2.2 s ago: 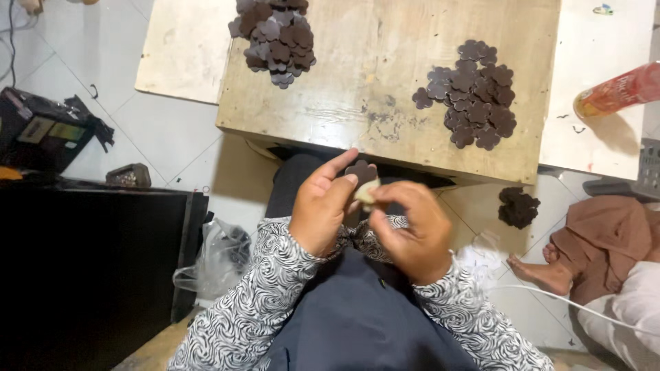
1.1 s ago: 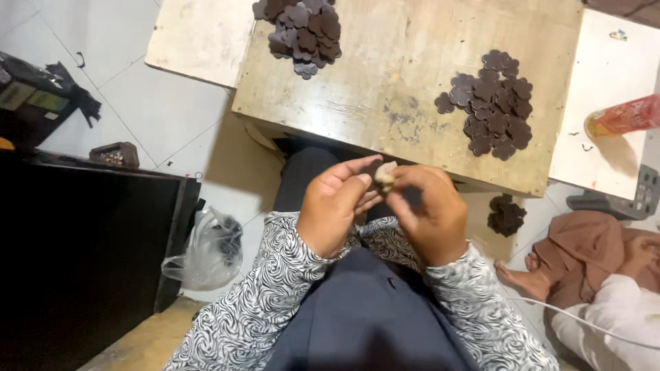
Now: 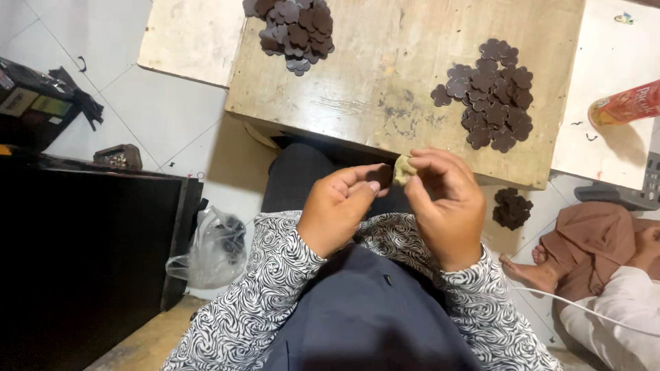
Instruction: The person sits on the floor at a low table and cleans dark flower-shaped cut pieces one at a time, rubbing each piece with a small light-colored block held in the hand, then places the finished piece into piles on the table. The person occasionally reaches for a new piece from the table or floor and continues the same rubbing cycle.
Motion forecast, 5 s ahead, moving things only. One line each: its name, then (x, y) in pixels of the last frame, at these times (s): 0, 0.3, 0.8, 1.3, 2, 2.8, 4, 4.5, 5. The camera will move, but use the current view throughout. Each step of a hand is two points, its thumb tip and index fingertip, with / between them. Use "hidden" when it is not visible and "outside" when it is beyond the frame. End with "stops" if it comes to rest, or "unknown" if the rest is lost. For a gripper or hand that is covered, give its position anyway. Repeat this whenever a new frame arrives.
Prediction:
dark brown flower-shaped piece: (381, 176) (370, 183) (378, 186) (362, 176) (362, 164) (367, 169) (370, 189) (374, 192) (372, 196)
small pale yellow sponge block: (403, 170) (376, 165) (387, 164) (386, 172) (361, 175) (368, 178) (384, 163) (382, 165) (384, 170)
left hand: (375, 185)/(387, 171) (367, 190)/(381, 180) (368, 190)/(381, 176) (345, 175)/(361, 174) (345, 163)/(364, 164) (350, 174)/(366, 169) (362, 191)/(376, 177) (364, 198)/(378, 185) (366, 202)/(378, 192)
right hand: (409, 179)/(413, 162) (380, 179)/(377, 165) (393, 176)/(389, 159) (392, 183)/(387, 167) (375, 194)/(374, 179) (373, 197)/(373, 181) (390, 177)/(385, 161) (395, 174)/(390, 161) (392, 180)/(388, 167)

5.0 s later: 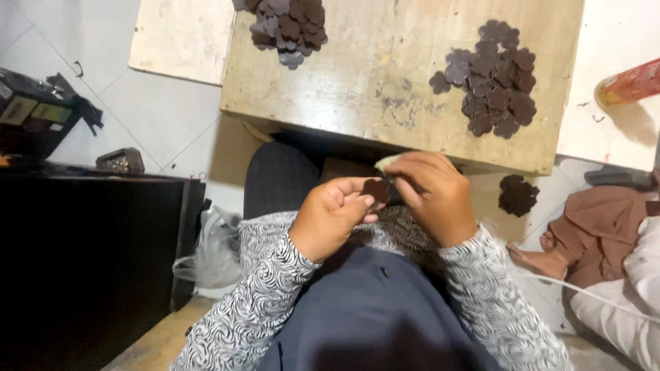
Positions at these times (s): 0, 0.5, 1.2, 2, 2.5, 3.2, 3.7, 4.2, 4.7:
dark brown flower-shaped piece: (375, 192) (366, 182) (363, 169) (363, 180) (353, 176) (354, 172) (365, 179) (362, 183) (365, 170)
small pale yellow sponge block: (387, 165) (387, 168) (363, 183) (389, 169) (373, 181) (375, 177) (390, 157) (380, 178) (381, 175)
left hand: (369, 199)/(381, 187) (358, 189)/(370, 174) (353, 173)/(370, 163) (353, 180)/(367, 171) (346, 175)/(357, 168) (345, 172)/(354, 155) (358, 178)/(366, 163) (364, 185)/(354, 150) (362, 175)/(373, 164)
right hand: (395, 175)/(390, 162) (396, 179)/(393, 165) (368, 200)/(368, 187) (401, 175)/(400, 161) (381, 179)/(376, 169) (385, 179)/(386, 170) (397, 159)/(396, 151) (387, 179)/(382, 162) (388, 172)/(388, 160)

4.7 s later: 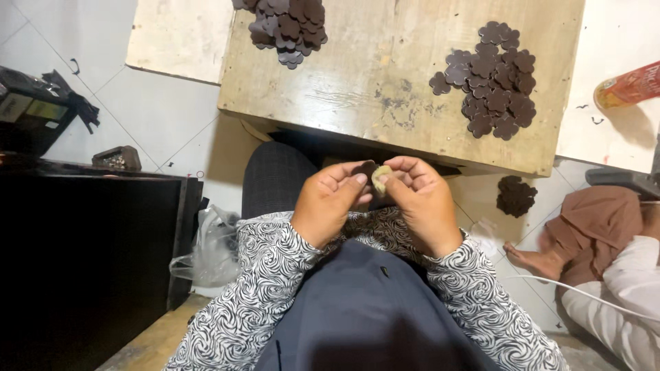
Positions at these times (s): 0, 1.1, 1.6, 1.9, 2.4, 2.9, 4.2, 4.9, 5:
dark brown flower-shaped piece: (364, 173) (362, 179) (349, 172) (353, 185) (331, 132) hidden hidden hidden hidden
dark brown flower-shaped piece: (440, 83) (440, 83) (440, 83) (440, 83) (440, 83) (440, 83) (413, 108) (400, 128) (395, 140)
small pale yellow sponge block: (381, 178) (385, 167) (360, 183) (371, 175) (385, 166) (401, 155) (438, 169) (431, 164) (437, 161)
left hand: (362, 178)/(372, 166) (356, 184)/(370, 173) (333, 173)/(351, 168) (349, 171)/(368, 173) (321, 124)/(329, 121) (348, 76)/(322, 42) (437, 105)/(432, 98) (412, 126)/(407, 119) (407, 137)/(406, 134)
right hand: (387, 175)/(387, 163) (396, 167)/(391, 153) (363, 193)/(360, 179) (371, 185)/(366, 169) (392, 168)/(391, 159) (404, 156)/(404, 147) (443, 160)/(440, 151) (437, 157)/(439, 148) (444, 155)/(449, 146)

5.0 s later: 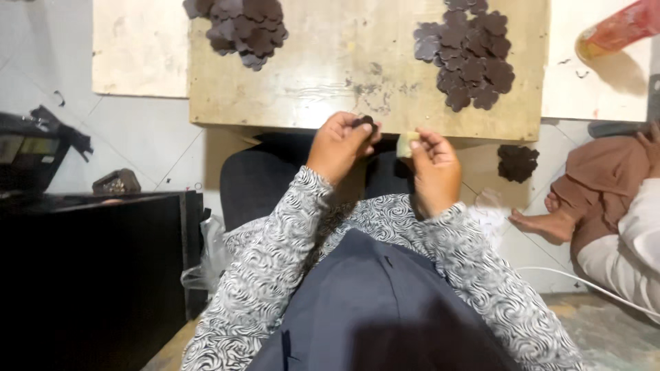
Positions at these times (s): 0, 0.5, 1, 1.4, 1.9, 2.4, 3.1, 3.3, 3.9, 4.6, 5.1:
dark brown flower-shaped piece: (363, 127) (361, 164) (335, 157) (297, 150) (278, 143) (310, 149) (329, 164) (327, 174) (309, 172) (303, 167) (292, 164)
small pale yellow sponge block: (406, 144) (357, 159) (319, 147) (264, 147) (243, 159) (291, 175) (338, 155) (310, 164) (296, 167) (288, 173) (321, 165)
left hand: (369, 124)/(369, 120) (366, 170)/(376, 156) (332, 166)/(346, 151) (279, 148)/(299, 135) (250, 153)/(273, 144) (290, 166)/(312, 155) (314, 174)/(332, 160) (319, 176)/(338, 168) (299, 171)/(318, 161) (284, 171)/(299, 167) (284, 170)/(286, 166)
right hand: (413, 137)/(417, 125) (374, 166)/(365, 155) (334, 166)/(321, 152) (288, 164)/(272, 145) (264, 171)/(252, 154) (308, 195)/(300, 180) (349, 165)/(344, 146) (324, 178)/(318, 161) (316, 181)/(309, 162) (304, 179)/(291, 167) (332, 161)/(325, 146)

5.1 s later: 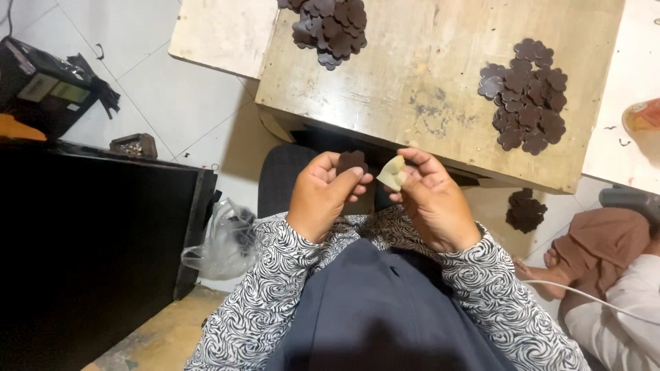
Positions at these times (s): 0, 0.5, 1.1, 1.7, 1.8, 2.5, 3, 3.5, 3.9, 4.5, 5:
dark brown flower-shaped piece: (352, 166) (361, 169) (375, 173) (371, 169) (370, 168) (365, 163) (367, 160) (369, 163) (375, 179) (367, 177) (364, 169)
small pale yellow sponge block: (392, 173) (374, 174) (396, 160) (371, 167) (373, 166) (390, 162) (365, 171) (367, 179) (391, 172) (371, 169) (372, 174)
left hand: (359, 170)/(358, 166) (365, 174)/(366, 164) (366, 177)/(378, 163) (373, 176)/(389, 168) (367, 175)/(383, 165) (357, 169)/(370, 152) (353, 168)/(368, 150) (355, 170)/(372, 158) (371, 179)/(377, 173) (370, 180)/(382, 172) (359, 175)/(373, 165)
right hand: (405, 172)/(399, 156) (384, 180)/(381, 171) (408, 161)/(404, 149) (388, 181)/(388, 167) (384, 181)/(380, 166) (402, 167)/(400, 155) (367, 194)/(368, 181) (366, 197)/(371, 184) (394, 183)/(393, 154) (388, 181)/(382, 167) (385, 188)/(386, 174)

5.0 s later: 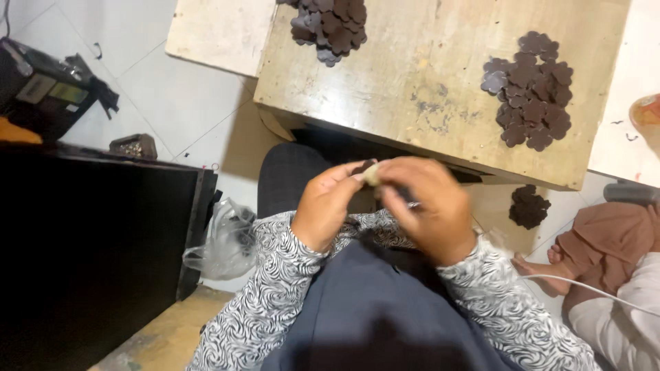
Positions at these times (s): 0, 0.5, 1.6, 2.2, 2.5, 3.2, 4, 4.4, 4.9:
dark brown flower-shaped piece: (364, 169) (368, 172) (338, 173) (347, 168) stops
small pale yellow sponge block: (372, 175) hidden outside outside outside outside outside outside outside
plastic bottle with red label: (648, 112) (648, 112) (648, 112) (648, 112) outside outside outside outside outside
left hand: (359, 176)/(373, 164) (354, 172)/(373, 168) (326, 168)/(340, 168) (336, 163)/(348, 163) stops
right hand: (386, 189)/(387, 175) (363, 198)/(364, 186) outside outside outside outside outside outside outside

